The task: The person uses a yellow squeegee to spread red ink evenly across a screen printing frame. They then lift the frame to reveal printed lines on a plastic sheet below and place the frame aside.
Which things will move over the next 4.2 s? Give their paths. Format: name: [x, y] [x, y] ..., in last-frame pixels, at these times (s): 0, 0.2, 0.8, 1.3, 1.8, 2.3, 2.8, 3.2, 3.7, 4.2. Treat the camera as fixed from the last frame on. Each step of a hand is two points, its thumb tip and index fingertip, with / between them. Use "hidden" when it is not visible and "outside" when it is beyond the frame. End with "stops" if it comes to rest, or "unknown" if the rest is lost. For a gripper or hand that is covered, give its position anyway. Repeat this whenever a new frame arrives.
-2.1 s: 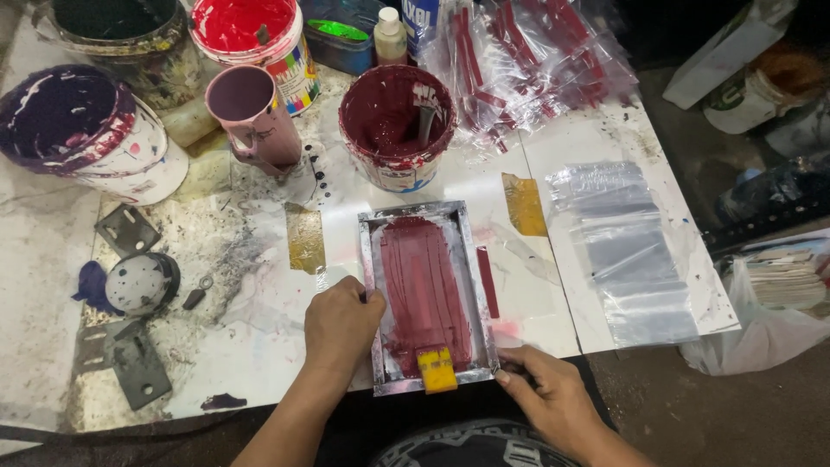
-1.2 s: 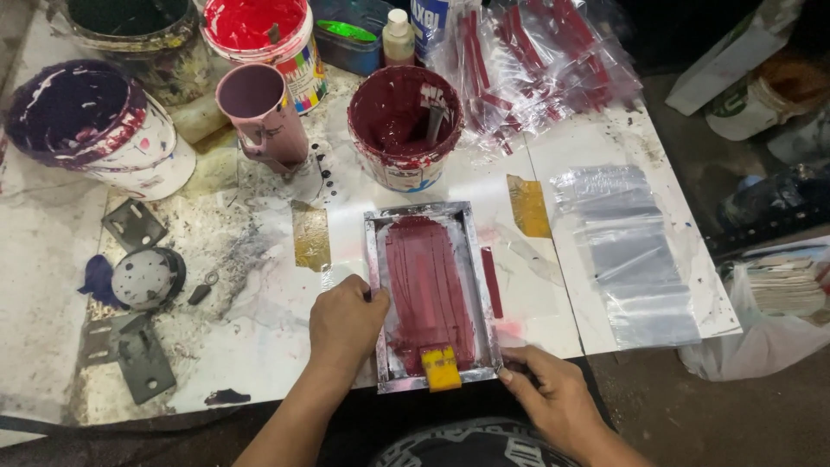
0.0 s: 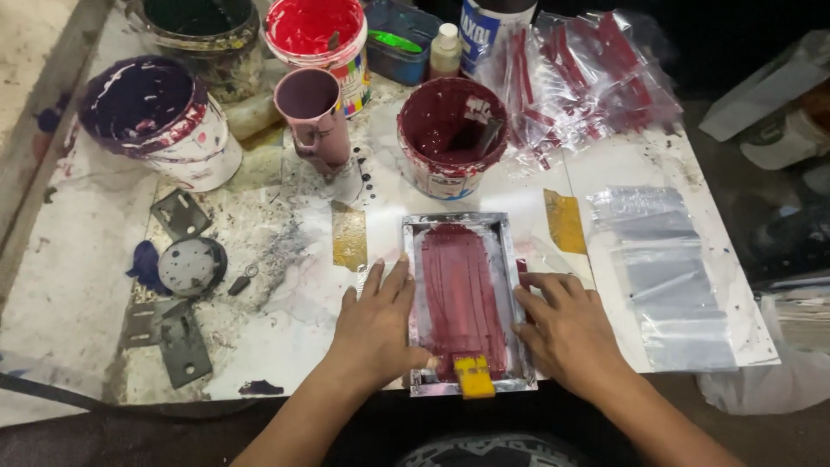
yellow squeegee: [473, 376] [473, 376] [473, 376] [466, 375] [459, 317] [453, 266] [466, 269] [477, 272] [455, 241] [460, 232]
left hand: [435, 363]/[412, 276] [433, 381]/[414, 278] [432, 397]/[414, 279] [432, 400]/[413, 282] [441, 403]/[413, 280] stops
right hand: [515, 328]/[515, 291] [514, 339]/[513, 289] [511, 338]/[509, 291] [461, 389]/[462, 381] [462, 372]/[457, 358] [444, 269]/[452, 266] [449, 316]/[440, 304] [473, 276]/[482, 283] [456, 256]/[465, 252] [456, 235]/[463, 232]

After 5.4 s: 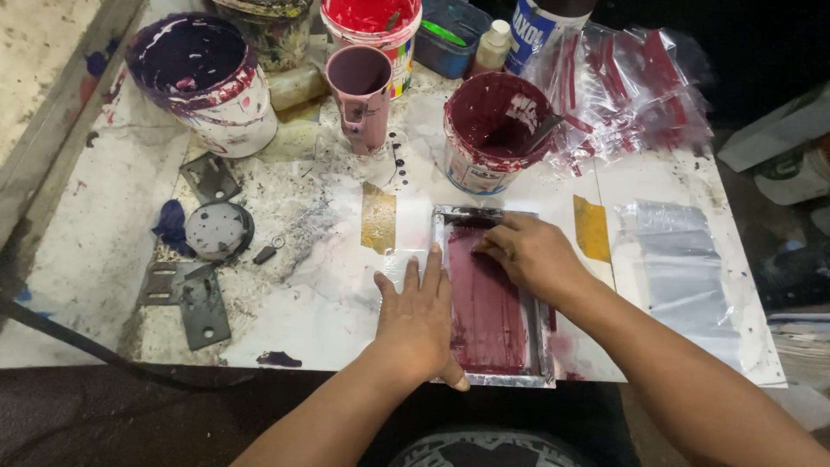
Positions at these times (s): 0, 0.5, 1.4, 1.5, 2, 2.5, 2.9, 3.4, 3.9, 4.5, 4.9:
yellow squeegee: [489, 245] [486, 227] [506, 227] [505, 230] [500, 319] [496, 342] [492, 362] [491, 238] [491, 237] [488, 311] [486, 369]
right hand: [489, 245]/[487, 244] [489, 227]/[489, 227] [507, 231]/[512, 228] [505, 236]/[511, 231] [505, 311]/[507, 318] [491, 282]/[485, 268] [493, 367]/[496, 366] [489, 242]/[488, 239] [490, 234]/[488, 233] [502, 343]/[483, 328] [487, 377]/[484, 366]

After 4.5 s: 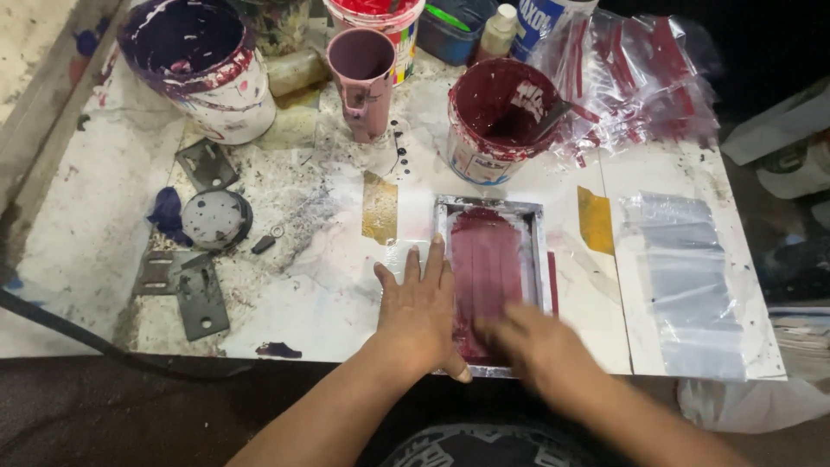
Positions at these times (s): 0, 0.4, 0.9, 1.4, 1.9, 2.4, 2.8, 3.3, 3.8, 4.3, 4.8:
metal screen printing frame: [492, 285] [491, 289] [492, 291] [491, 290] [494, 291] [493, 290] [491, 286] [412, 278] [422, 287] stops
yellow squeegee: [489, 306] [486, 364] [490, 370] [493, 370] [493, 370] [492, 371] [483, 371] [411, 363] [423, 371] stops
left hand: [467, 384]/[448, 264] [465, 384]/[446, 261] [464, 334]/[446, 263] [437, 285]/[418, 286] [444, 287]/[428, 296] [438, 292]/[426, 295] [434, 290]/[422, 293] [362, 285]/[343, 288] [362, 292]/[354, 297] [361, 294]/[353, 300] [367, 290]/[361, 298]
right hand: [503, 339]/[483, 323] [488, 373]/[485, 362] [497, 394]/[502, 358] [610, 300]/[612, 318] [604, 304]/[609, 313] [604, 308]/[609, 315] [605, 308]/[610, 316] [610, 308]/[612, 314] [519, 375]/[514, 348] [497, 396]/[488, 366] [496, 396]/[489, 362]

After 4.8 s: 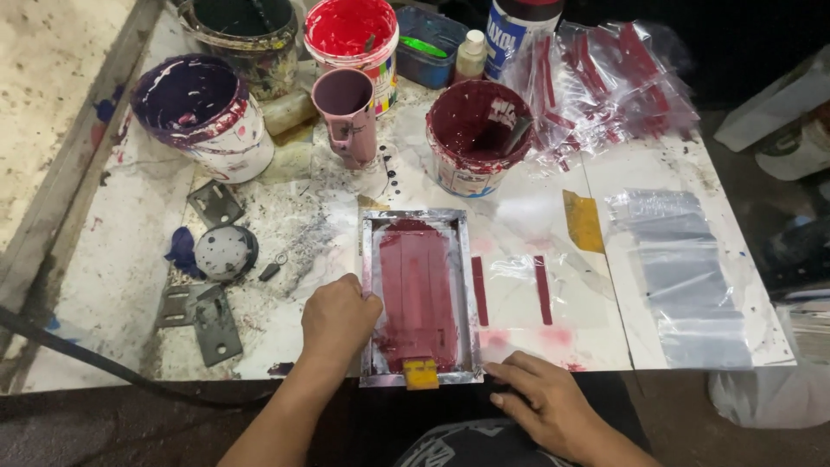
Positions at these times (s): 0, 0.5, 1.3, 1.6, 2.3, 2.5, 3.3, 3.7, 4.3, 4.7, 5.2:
left hand: [364, 303]/[361, 310] [367, 298]/[362, 305] [368, 298]/[363, 307] [368, 299]/[362, 306] [368, 298]/[362, 307] [368, 299]/[362, 307] [365, 301]/[359, 311] [365, 303]/[358, 310] [366, 301]/[360, 311] [367, 300]/[359, 309] [376, 300]/[364, 288]

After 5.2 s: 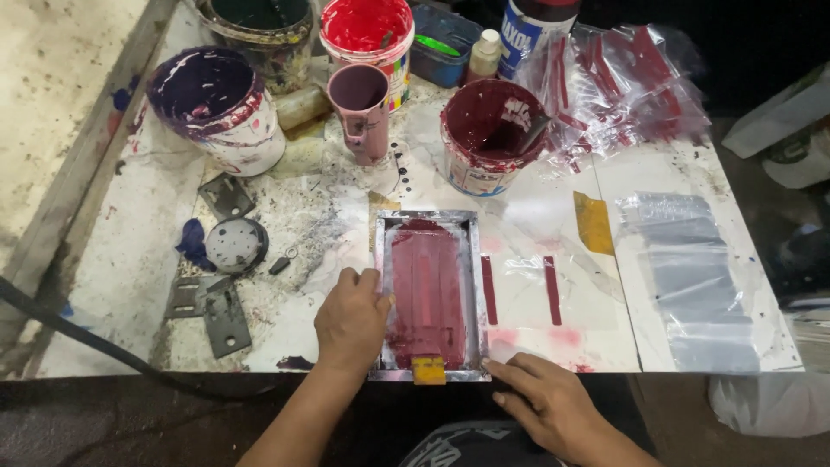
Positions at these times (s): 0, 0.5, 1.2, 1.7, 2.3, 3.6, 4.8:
yellow squeegee: [428, 370] [428, 370] [438, 342] [413, 227] [428, 356] [430, 248] [425, 241]
left hand: [386, 296]/[374, 284] [405, 383]/[375, 276] [404, 385]/[382, 279] stops
right hand: [498, 394]/[484, 361] [492, 384]/[482, 359] [428, 339]/[440, 341] [413, 227]/[421, 226] [429, 354]/[432, 351] [434, 258]/[434, 250] [429, 245]/[434, 243]

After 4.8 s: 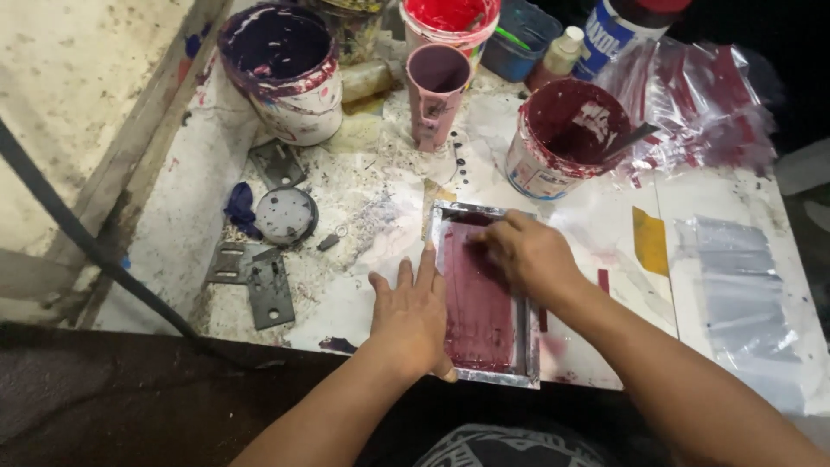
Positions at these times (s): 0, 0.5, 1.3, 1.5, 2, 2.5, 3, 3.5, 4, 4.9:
yellow squeegee: [482, 240] [487, 240] [495, 240] [484, 240] [486, 228] [478, 304] [485, 342] [483, 343] [482, 345] [480, 364]
right hand: [490, 245]/[494, 243] [488, 254]/[493, 255] [499, 252]/[500, 242] [487, 245]/[490, 242] [489, 232]/[491, 231] [483, 316]/[484, 308] [482, 340]/[492, 348] [472, 257]/[473, 256] [490, 343]/[496, 341] [499, 377]/[486, 368]

